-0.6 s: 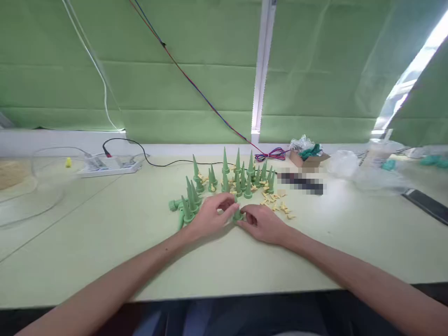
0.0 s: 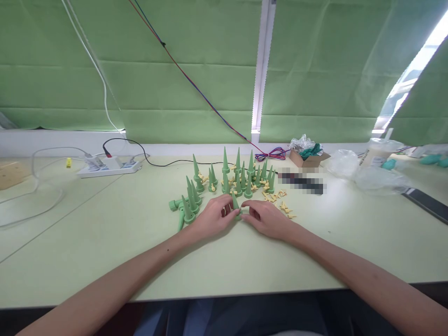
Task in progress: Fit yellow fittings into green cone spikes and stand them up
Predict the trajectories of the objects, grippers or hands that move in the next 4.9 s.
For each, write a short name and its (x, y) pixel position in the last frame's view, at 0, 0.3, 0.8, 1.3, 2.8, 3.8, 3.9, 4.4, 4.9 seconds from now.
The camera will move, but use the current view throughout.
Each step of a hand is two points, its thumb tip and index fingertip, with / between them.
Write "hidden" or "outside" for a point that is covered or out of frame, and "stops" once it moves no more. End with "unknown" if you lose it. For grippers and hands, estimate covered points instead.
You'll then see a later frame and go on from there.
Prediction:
right hand: (243, 216)/(242, 211) (268, 193)/(266, 195) (273, 198)/(273, 202) (273, 200)/(272, 202) (250, 208)/(246, 211) (249, 210)/(245, 213) (249, 210)/(245, 214) (250, 210)/(242, 208) (248, 214)/(246, 215)

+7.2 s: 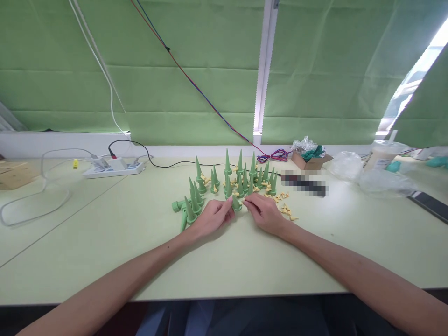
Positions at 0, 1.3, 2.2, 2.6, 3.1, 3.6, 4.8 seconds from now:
green cone spike: (236, 204) (239, 210) (239, 198) (237, 203) (237, 208) (238, 208) (242, 197)
left hand: (233, 197)/(232, 220) (238, 208)/(232, 212) (236, 206)/(235, 198) (232, 196)/(234, 220) (235, 202)/(230, 222) (238, 208)/(235, 213) (235, 201)/(231, 213)
right hand: (246, 202)/(243, 206) (247, 200)/(252, 211) (248, 197)/(253, 210) (246, 201)/(249, 212) (246, 203)/(248, 213) (246, 204)/(248, 213) (250, 197)/(255, 209)

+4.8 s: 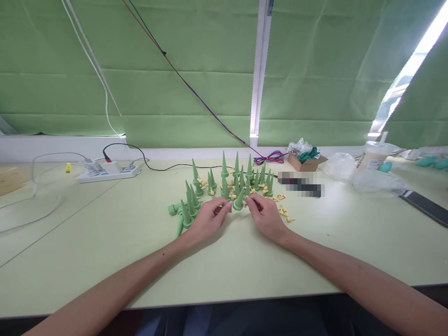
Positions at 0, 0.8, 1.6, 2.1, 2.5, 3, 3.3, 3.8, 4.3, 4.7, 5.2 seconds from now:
green cone spike: (239, 200) (238, 212) (237, 209) (237, 203) (235, 211) (236, 209) (236, 209) (238, 203) (235, 210) stops
small yellow fitting: (244, 200) (242, 206) hidden hidden (241, 206) (241, 209) (242, 208) (243, 202) (240, 209) stops
left hand: (233, 204)/(229, 215) (237, 210)/(234, 219) (234, 213)/(240, 206) (232, 200)/(234, 219) (233, 201)/(236, 226) (239, 215)/(234, 216) (240, 217)/(236, 214) (236, 211)/(234, 204) (234, 204)/(233, 227) (236, 209)/(229, 225) (240, 217)/(236, 218)

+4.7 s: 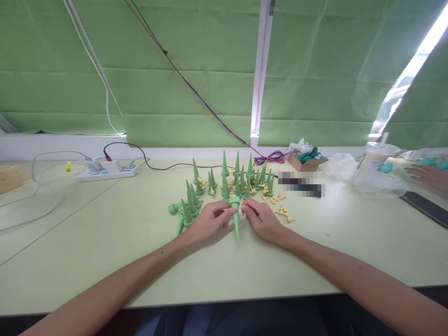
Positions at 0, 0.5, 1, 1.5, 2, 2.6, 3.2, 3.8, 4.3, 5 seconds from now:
green cone spike: (236, 212) (237, 209) (235, 206) (235, 210) (235, 210) (239, 202) (235, 211) (237, 214) (236, 209) (236, 210)
small yellow fitting: (241, 210) (244, 209) (242, 209) (241, 208) (240, 211) (244, 201) (240, 209) (241, 210) (244, 211) hidden
left hand: (236, 209)/(229, 225) (240, 217)/(236, 218) (236, 211)/(231, 216) (235, 201)/(236, 218) (239, 213)/(231, 221) (235, 204)/(231, 219) (235, 206)/(232, 223) (239, 213)/(226, 218) (239, 216)/(234, 210) (239, 217)/(234, 209)

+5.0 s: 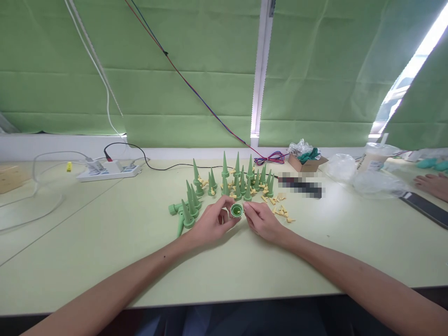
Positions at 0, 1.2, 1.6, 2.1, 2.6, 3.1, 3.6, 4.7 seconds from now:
small yellow fitting: hidden hidden (241, 211) (240, 211) (241, 210) (244, 202) (241, 208) (243, 206)
left hand: (239, 218)/(234, 209) (238, 208)/(234, 231) (236, 208)/(233, 224) (237, 215)/(233, 219) (239, 215)/(230, 219) (231, 200)/(230, 213) (233, 202)/(235, 222) (239, 213)/(233, 218)
right hand: (243, 203)/(253, 220) (242, 207)/(251, 222) (242, 208)/(252, 221) (241, 209)/(253, 219) (242, 207)/(254, 220) (246, 200)/(253, 214) (242, 204)/(245, 214) (246, 201)/(251, 217)

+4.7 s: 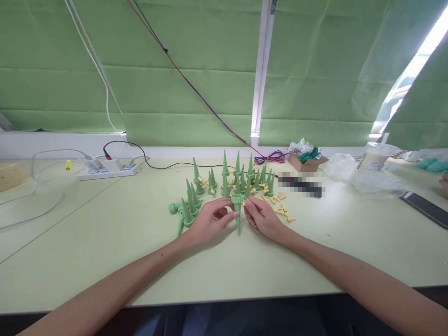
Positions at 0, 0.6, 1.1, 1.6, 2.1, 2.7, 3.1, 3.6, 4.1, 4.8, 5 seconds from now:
left hand: (239, 212)/(233, 217) (238, 213)/(233, 223) (234, 200)/(240, 219) (234, 202)/(235, 223) (236, 210)/(229, 224) (239, 215)/(234, 222) (239, 218)/(230, 225) (235, 208)/(235, 206) (237, 204)/(233, 223) (239, 212)/(232, 221) (239, 214)/(231, 221)

